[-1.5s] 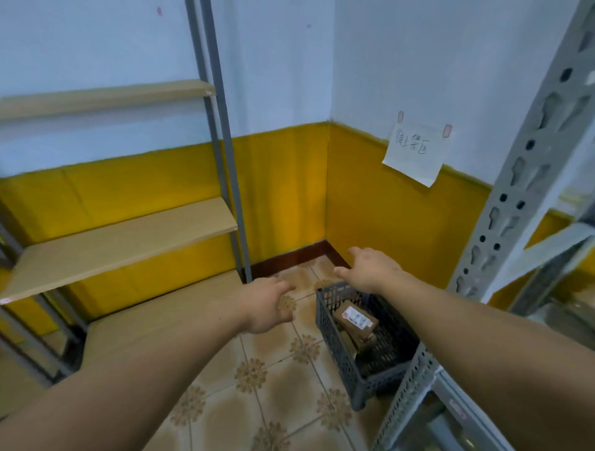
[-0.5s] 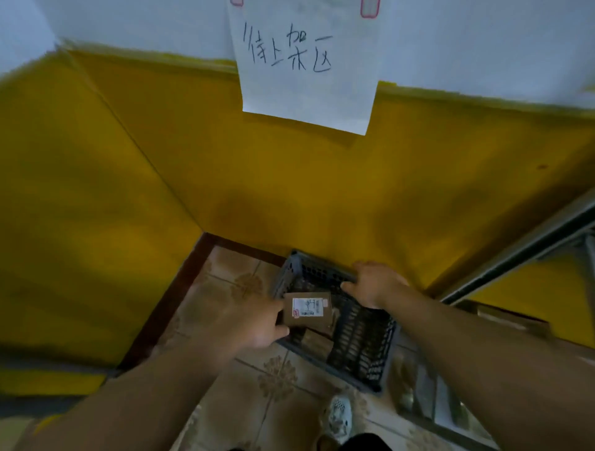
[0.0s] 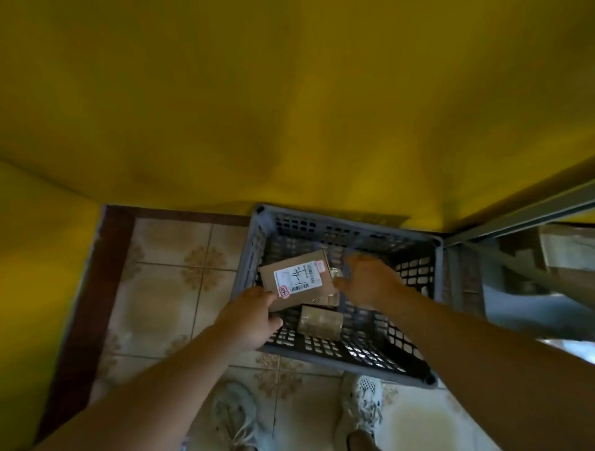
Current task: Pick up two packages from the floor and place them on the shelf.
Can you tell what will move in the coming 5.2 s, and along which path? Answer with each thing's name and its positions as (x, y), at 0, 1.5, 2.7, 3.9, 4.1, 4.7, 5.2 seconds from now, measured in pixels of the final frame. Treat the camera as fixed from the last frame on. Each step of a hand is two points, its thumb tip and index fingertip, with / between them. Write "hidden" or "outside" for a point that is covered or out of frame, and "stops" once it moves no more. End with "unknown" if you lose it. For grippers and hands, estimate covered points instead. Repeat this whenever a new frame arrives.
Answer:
flat brown box with white label and red stickers: (297, 279) (295, 263) (291, 267) (241, 337) outside hidden hidden
taped brown parcel marked 1-5: (325, 296) (325, 296) (335, 278) (421, 354) hidden hidden hidden
left hand: (285, 315)/(279, 292) (278, 263)/(274, 263) (274, 266)/(271, 266) (173, 348)/(163, 277) unknown
right hand: (333, 278)/(343, 258) (336, 267)/(337, 256) (343, 288)/(356, 269) (482, 417)/(506, 329) unknown

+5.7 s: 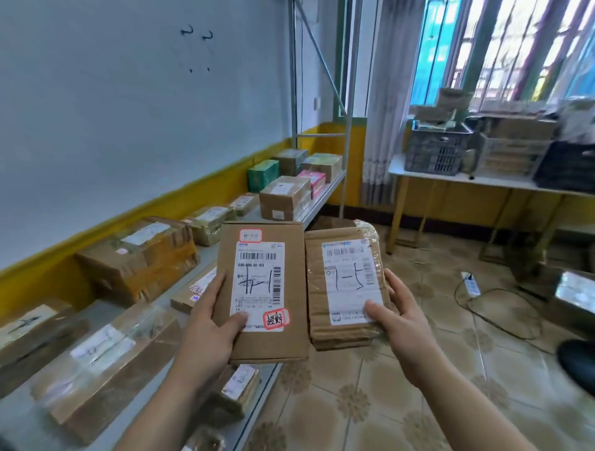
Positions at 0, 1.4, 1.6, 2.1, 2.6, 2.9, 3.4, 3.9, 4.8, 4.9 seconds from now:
flat brown box with white label and red stickers: (261, 290) (255, 238) (258, 248) (253, 250) (249, 247) stops
taped brown parcel marked 1-5: (346, 285) (300, 202) (292, 208) (284, 213) (289, 212) (288, 205) (293, 168) (331, 150) (311, 164) (309, 166)
left hand: (242, 308)/(221, 268) (250, 234)/(239, 221) (250, 241)/(245, 229) (276, 253)/(257, 244) (266, 245)/(252, 238) (263, 224)/(251, 229) (292, 180)/(286, 174) (329, 153)/(318, 150) (297, 181)/(282, 180) (297, 180)/(282, 180)
right hand: (364, 303)/(385, 265) (310, 202)/(312, 191) (300, 207)/(301, 198) (292, 209)/(290, 203) (298, 208)/(291, 202) (296, 202)/(289, 194) (302, 172)/(301, 161) (339, 151)/(339, 143) (318, 164)/(316, 158) (315, 164)/(313, 159)

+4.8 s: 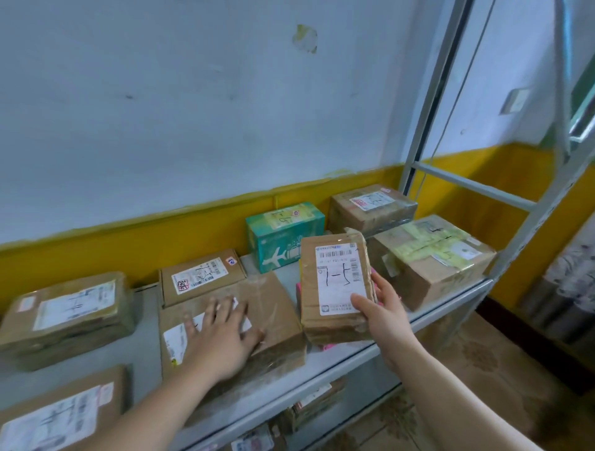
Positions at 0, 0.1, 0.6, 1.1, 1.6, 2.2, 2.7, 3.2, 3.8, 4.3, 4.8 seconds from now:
taped brown parcel marked 1-5: (336, 285) (332, 285) (334, 267) (345, 263) (351, 267) (348, 260) (355, 222) (334, 232) (358, 225) (377, 209) (353, 196)
left hand: (262, 321)/(244, 293) (262, 321)/(243, 292) (277, 294)/(248, 276) (270, 294)/(248, 275) (283, 297)/(255, 282) (310, 276)/(289, 269) (345, 231)/(334, 217) (308, 237)/(314, 225) (329, 225)/(343, 221) (359, 210)/(361, 204) (337, 199)/(332, 190)
right hand: (351, 297)/(368, 270) (347, 290)/(362, 267) (350, 272)/(356, 256) (362, 269)/(365, 251) (364, 268)/(369, 255) (368, 258)/(368, 248) (374, 229)/(371, 212) (373, 235)/(371, 219) (386, 235)/(378, 230) (419, 255)/(413, 239) (397, 243)/(391, 227)

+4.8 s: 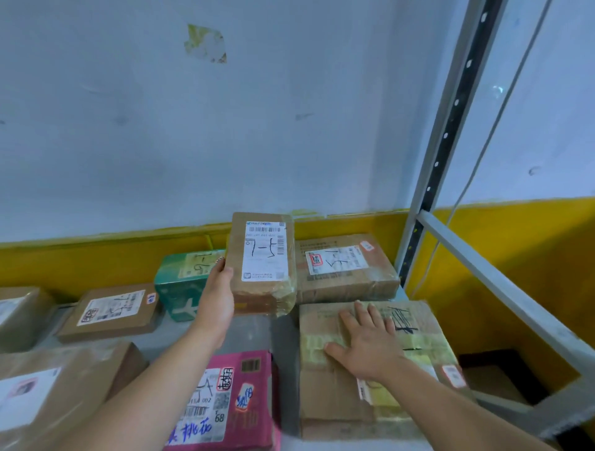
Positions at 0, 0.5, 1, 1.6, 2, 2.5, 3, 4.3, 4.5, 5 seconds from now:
taped brown parcel marked 1-5: (262, 260) (260, 261) (228, 282) (83, 274) (101, 262) (112, 265) (91, 263) (206, 295) (216, 300) (211, 291)
green box with airplane print: (191, 281) (191, 281) (191, 281) (191, 281) (191, 281) (194, 280) (179, 250) (281, 235) stops
left hand: (226, 264)/(232, 248) (226, 265)/(229, 253) (188, 287)/(188, 273) (41, 277)/(58, 268) (61, 265)/(72, 257) (73, 271)/(82, 261) (48, 264)/(64, 258) (186, 279)/(190, 276) (207, 291)/(198, 281) (206, 300)/(232, 278)
right hand: (325, 340)/(341, 306) (324, 348)/(331, 306) (257, 387)/(275, 333) (191, 343)/(219, 308) (206, 276)/(231, 243) (199, 294)/(223, 253) (190, 266)/(205, 218) (277, 244)/(288, 198) stops

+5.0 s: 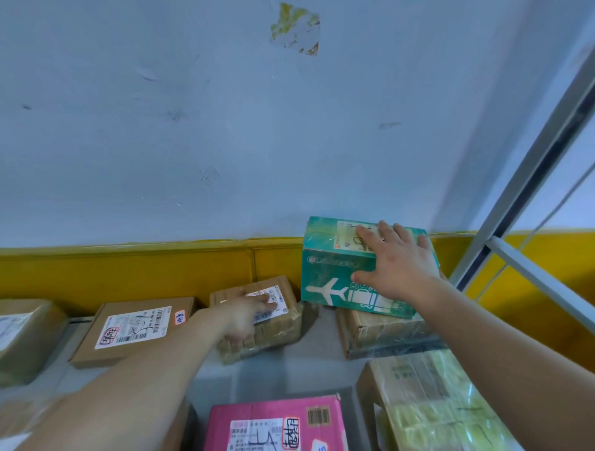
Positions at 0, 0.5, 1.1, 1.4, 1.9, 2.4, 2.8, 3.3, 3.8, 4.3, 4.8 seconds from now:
taped brown parcel marked 1-5: (257, 316) (268, 309) (268, 315) stops
green box with airplane print: (363, 266) (365, 265) (350, 268) (256, 294) hidden hidden hidden outside outside outside outside
left hand: (249, 327)/(276, 300) (264, 331)/(274, 291) (271, 277)/(252, 258) (198, 285)/(183, 257) unknown
right hand: (348, 269)/(359, 218) (349, 271)/(357, 220) (334, 278)/(333, 217) (250, 307)/(246, 220) unknown

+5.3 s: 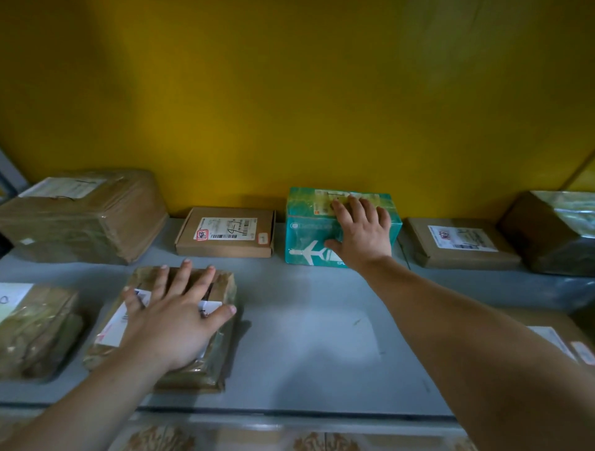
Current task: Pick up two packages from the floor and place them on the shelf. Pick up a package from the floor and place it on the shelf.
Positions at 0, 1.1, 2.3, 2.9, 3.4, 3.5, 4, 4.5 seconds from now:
green box with airplane print: (339, 226) (336, 160) (336, 160) (336, 160) hidden hidden hidden hidden
left hand: (231, 299)/(212, 257) (101, 309)/(118, 264) unknown
right hand: (325, 240)/(338, 196) (250, 248)/(272, 188) unknown

